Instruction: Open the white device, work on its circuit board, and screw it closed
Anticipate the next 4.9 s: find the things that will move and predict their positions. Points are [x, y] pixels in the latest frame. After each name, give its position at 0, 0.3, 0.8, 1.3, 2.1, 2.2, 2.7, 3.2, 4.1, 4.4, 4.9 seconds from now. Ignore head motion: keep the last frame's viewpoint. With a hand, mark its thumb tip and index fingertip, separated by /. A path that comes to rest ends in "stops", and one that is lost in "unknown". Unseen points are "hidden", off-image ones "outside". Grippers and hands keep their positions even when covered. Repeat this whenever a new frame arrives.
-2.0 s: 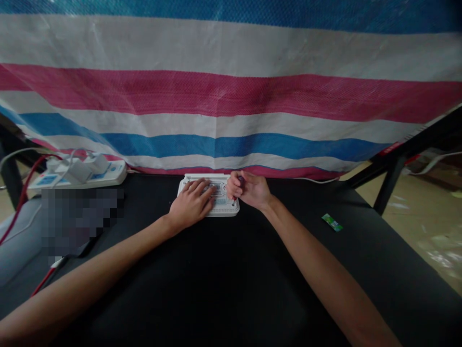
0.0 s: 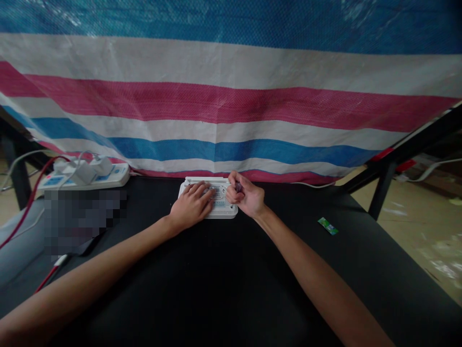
right hand: [238, 178]/[235, 187] [238, 178]/[238, 184] [241, 175]/[239, 188] [243, 176]/[238, 184] [238, 181]/[236, 186] [241, 180]/[237, 186] [230, 172]/[234, 188] [231, 179]/[233, 186] [240, 182]/[235, 197] [240, 183]/[234, 191] [242, 184]/[236, 190]

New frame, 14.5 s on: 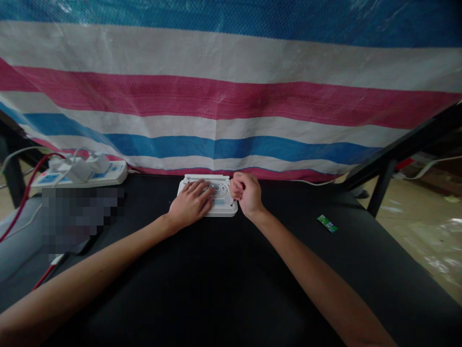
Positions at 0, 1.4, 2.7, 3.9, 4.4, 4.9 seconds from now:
right hand: [233, 175]/[241, 188] [235, 175]/[228, 181] [235, 177]/[232, 181] [236, 176]/[234, 185] [235, 174]/[235, 190] [232, 178]/[239, 193]

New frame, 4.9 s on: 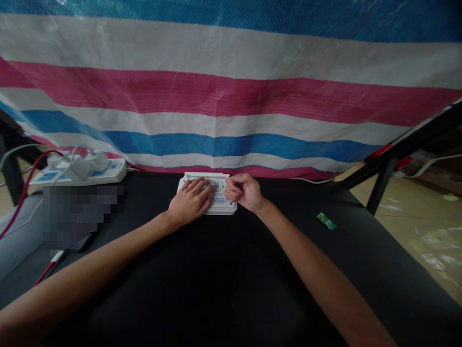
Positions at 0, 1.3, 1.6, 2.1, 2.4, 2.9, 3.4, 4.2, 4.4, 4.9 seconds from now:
right hand: [232, 176]/[239, 190] [227, 173]/[230, 184] [227, 172]/[230, 186] [229, 168]/[232, 185] [234, 170]/[238, 186] [232, 167]/[233, 179] [235, 169]/[240, 184] [236, 170]/[236, 177] [236, 170]/[236, 177] [235, 169]/[237, 182]

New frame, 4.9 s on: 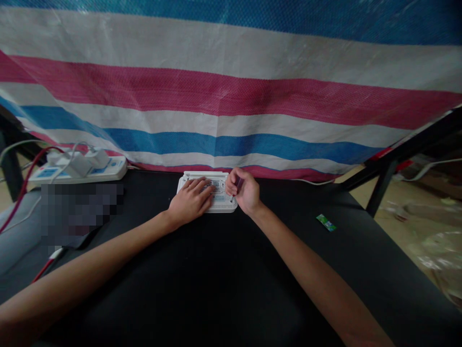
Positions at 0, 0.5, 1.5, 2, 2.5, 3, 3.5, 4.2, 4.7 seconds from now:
right hand: [237, 169]/[238, 182] [237, 170]/[237, 183] [237, 171]/[235, 185] [237, 170]/[232, 186] [237, 168]/[230, 188] stops

